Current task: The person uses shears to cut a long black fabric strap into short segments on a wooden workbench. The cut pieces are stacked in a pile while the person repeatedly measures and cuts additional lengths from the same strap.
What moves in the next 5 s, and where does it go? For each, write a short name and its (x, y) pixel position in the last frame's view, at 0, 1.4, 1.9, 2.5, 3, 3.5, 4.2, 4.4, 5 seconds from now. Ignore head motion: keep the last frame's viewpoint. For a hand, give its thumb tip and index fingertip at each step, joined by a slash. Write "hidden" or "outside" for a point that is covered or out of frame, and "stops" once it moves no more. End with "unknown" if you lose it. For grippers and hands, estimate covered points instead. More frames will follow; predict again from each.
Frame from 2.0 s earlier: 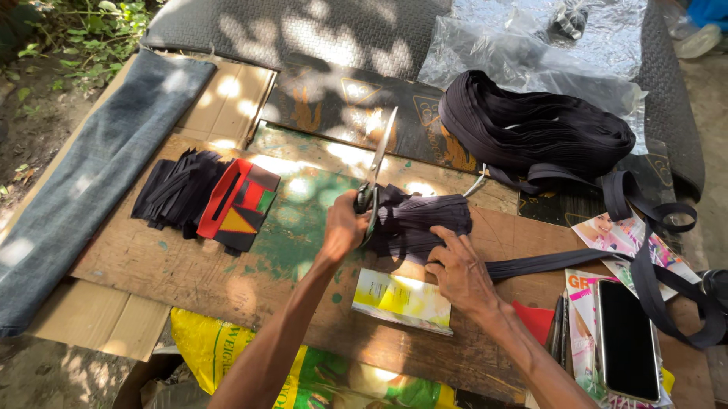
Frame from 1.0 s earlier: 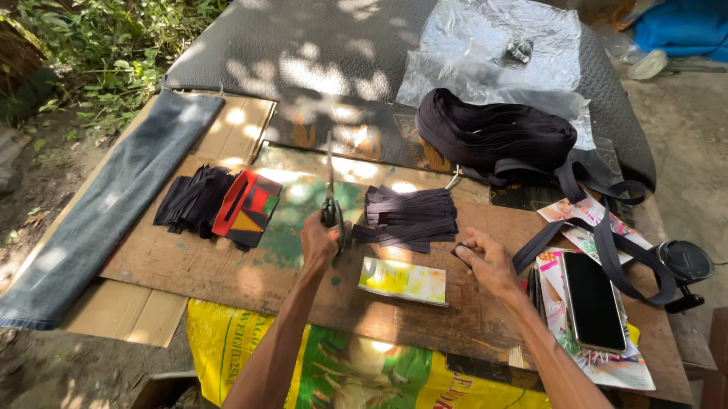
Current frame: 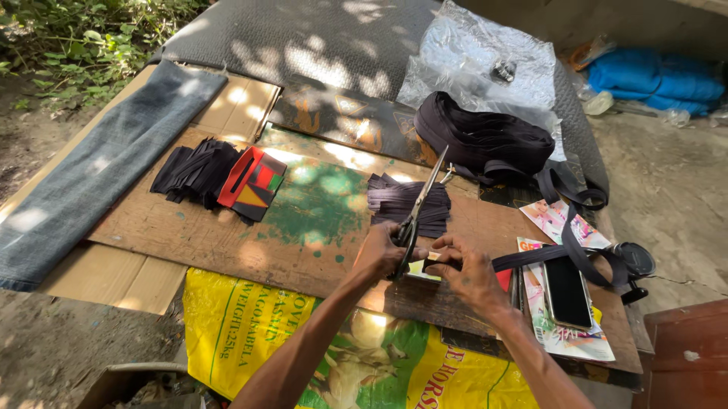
black-handled metal shears: (414, 216) (384, 198) (383, 207) (383, 203) (399, 279) (422, 278) (421, 274) (414, 274) (316, 229)
long black fabric strap: (523, 259) (422, 241) (421, 245) (426, 236) (432, 217) (439, 220) (447, 220) (454, 227) (505, 240)
left hand: (425, 252)/(406, 248) (363, 216)/(364, 208) (366, 219)/(366, 210) (366, 216)/(365, 209) (400, 314)/(405, 296) (420, 298)/(421, 292) (426, 289)/(419, 294) (421, 293)/(412, 298) (309, 245)/(298, 239)
right hand: (429, 271)/(433, 249) (441, 245)/(444, 241) (440, 250)/(442, 247) (443, 243)/(446, 242) (445, 221)/(444, 220) (445, 224)/(443, 223) (444, 227)/(443, 226) (444, 229)/(445, 228) (447, 221)/(453, 220)

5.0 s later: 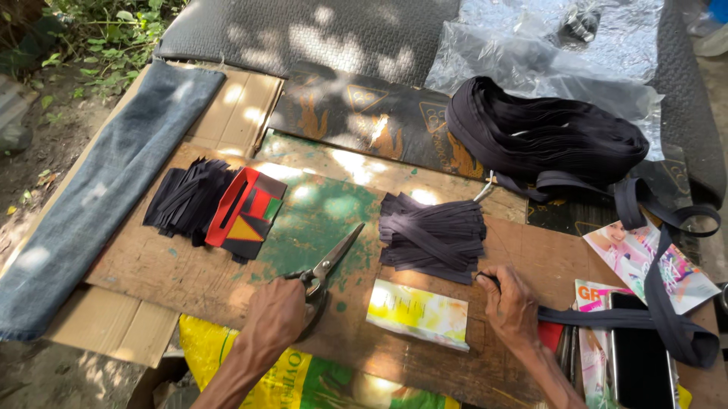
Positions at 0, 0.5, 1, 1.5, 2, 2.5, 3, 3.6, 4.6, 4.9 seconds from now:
black-handled metal shears: (322, 270) (313, 284) (313, 284) (313, 284) (315, 278) (323, 268) (304, 266) (340, 255) (318, 252) (327, 264)
long black fabric strap: (563, 317) (579, 322) (578, 320) (581, 333) (577, 345) (570, 346) (528, 310) (571, 307) (583, 308) (572, 333)
pile of cut black strap pieces: (432, 235) (447, 239) (443, 232) (421, 231) stops
left hand: (304, 311)/(292, 300) (435, 279)/(445, 203) (412, 231)/(431, 214) (387, 276)/(375, 232) (287, 330)/(286, 313) (304, 320)/(289, 310) (304, 300)/(301, 300) (348, 282)/(347, 282) (337, 279)/(337, 283) (348, 294)/(342, 290)
right hand: (481, 278)/(489, 277) (490, 278)/(496, 278) (488, 278)/(496, 279) (491, 285)/(498, 284) (487, 291)/(496, 291) (486, 292)/(494, 291) (413, 289)/(418, 283) (480, 228)/(481, 216) (505, 239)/(503, 241) (472, 301)/(472, 300)

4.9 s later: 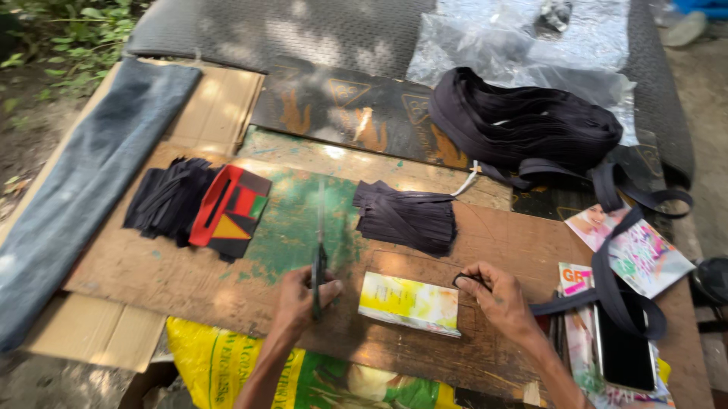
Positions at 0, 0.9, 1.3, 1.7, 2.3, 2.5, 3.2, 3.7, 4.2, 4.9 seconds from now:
black-handled metal shears: (318, 256) (311, 261) (373, 234) (412, 235) (375, 224) (384, 227) (386, 228) (386, 230) (383, 233) (388, 348)
long black fabric strap: (557, 306) (548, 312) (545, 301) (529, 296) (437, 280) (438, 282) (437, 284) (445, 283) (441, 284) (435, 260)
left hand: (340, 282)/(334, 279) (337, 298)/(327, 287) (395, 272)/(381, 260) (425, 281)/(410, 269) (373, 268)/(365, 253) (369, 261)/(368, 255) (368, 261)/(368, 249) (371, 264)/(368, 251) (367, 265)/(365, 255) outside/(413, 395)
right hand: (461, 282)/(461, 281) (458, 282)/(459, 280) (438, 284)/(435, 276) (427, 291)/(427, 270) (466, 285)/(469, 283) (463, 289)/(466, 288) (462, 289)/(465, 287) (468, 290)/(469, 287) (466, 289)/(471, 286) (452, 267)/(452, 264)

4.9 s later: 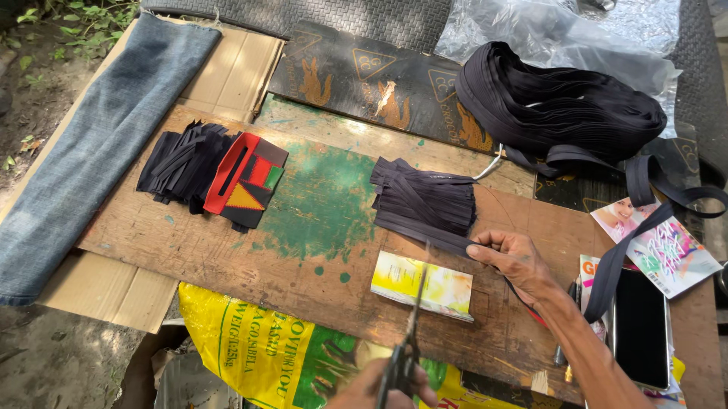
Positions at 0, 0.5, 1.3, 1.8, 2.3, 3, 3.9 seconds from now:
black-handled metal shears: (412, 327) (446, 313) (442, 314) (324, 247) (321, 231) stops
long black fabric strap: (453, 243) (463, 249) (481, 256) (610, 281) (612, 271) stops
left hand: (415, 400)/(425, 375) (441, 376)/(444, 357) (451, 368)/(437, 371) (317, 281)/(302, 267) (348, 264)/(341, 231) (414, 247)/(427, 189) (418, 229)/(434, 185)
right hand: (470, 252)/(469, 249) (472, 256)/(469, 254) (472, 260)/(470, 259) (469, 274)/(467, 272) (459, 270)/(459, 270) (459, 274)/(458, 275) (502, 231)/(496, 220)

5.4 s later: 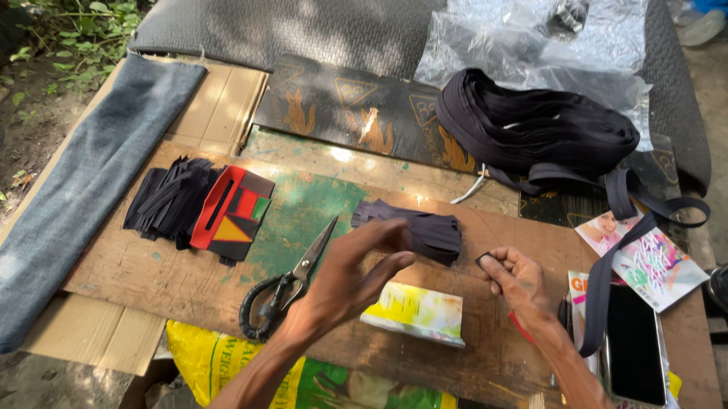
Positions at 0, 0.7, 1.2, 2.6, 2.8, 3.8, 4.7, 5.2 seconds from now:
black-handled metal shears: (297, 274) (297, 274) (294, 277) (417, 236) (416, 240) (382, 230) (386, 231) (389, 237)
long black fabric strap: (598, 290) (595, 295) (599, 297) (574, 299) (578, 296) (436, 292) stops
left hand: (407, 273)/(403, 226) (370, 361)/(365, 335) (279, 319)/(267, 303) (428, 283)/(409, 263) (426, 286)/(408, 265) (362, 263)/(358, 255) (364, 263)/(365, 253) (368, 268)/(369, 255)
right hand: (486, 262)/(485, 259) (471, 276)/(471, 273) (465, 282)/(462, 276) (433, 293)/(437, 267) (429, 297)/(433, 270) (464, 299)/(467, 297) stops

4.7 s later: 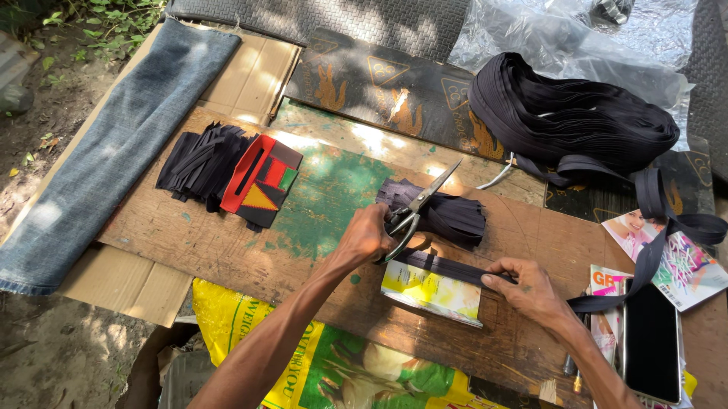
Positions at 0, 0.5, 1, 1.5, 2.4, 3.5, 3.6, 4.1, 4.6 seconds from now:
black-handled metal shears: (414, 208) (418, 213) (418, 212) (363, 242) (453, 306) (415, 210) (392, 197) (410, 189) (451, 208)
long black fabric strap: (461, 272) (464, 273) (465, 274) (462, 251) (471, 252) (565, 274) (572, 279) (568, 282) (565, 266)
left hand: (387, 240)/(389, 230) (392, 244)/(394, 231) (389, 244)/(391, 230) (378, 285)/(380, 278) (445, 376)/(451, 355) (412, 252)/(407, 242) (383, 234)/(378, 226) (406, 219)/(387, 205) (459, 261)/(441, 243)
right hand: (486, 281)/(486, 279) (489, 282)/(489, 279) (490, 282)/(491, 281) (474, 258)/(472, 255) (482, 259)/(479, 256) (457, 293)/(455, 269) (462, 289)/(458, 273) (461, 265)/(453, 237) (461, 273)/(462, 243)

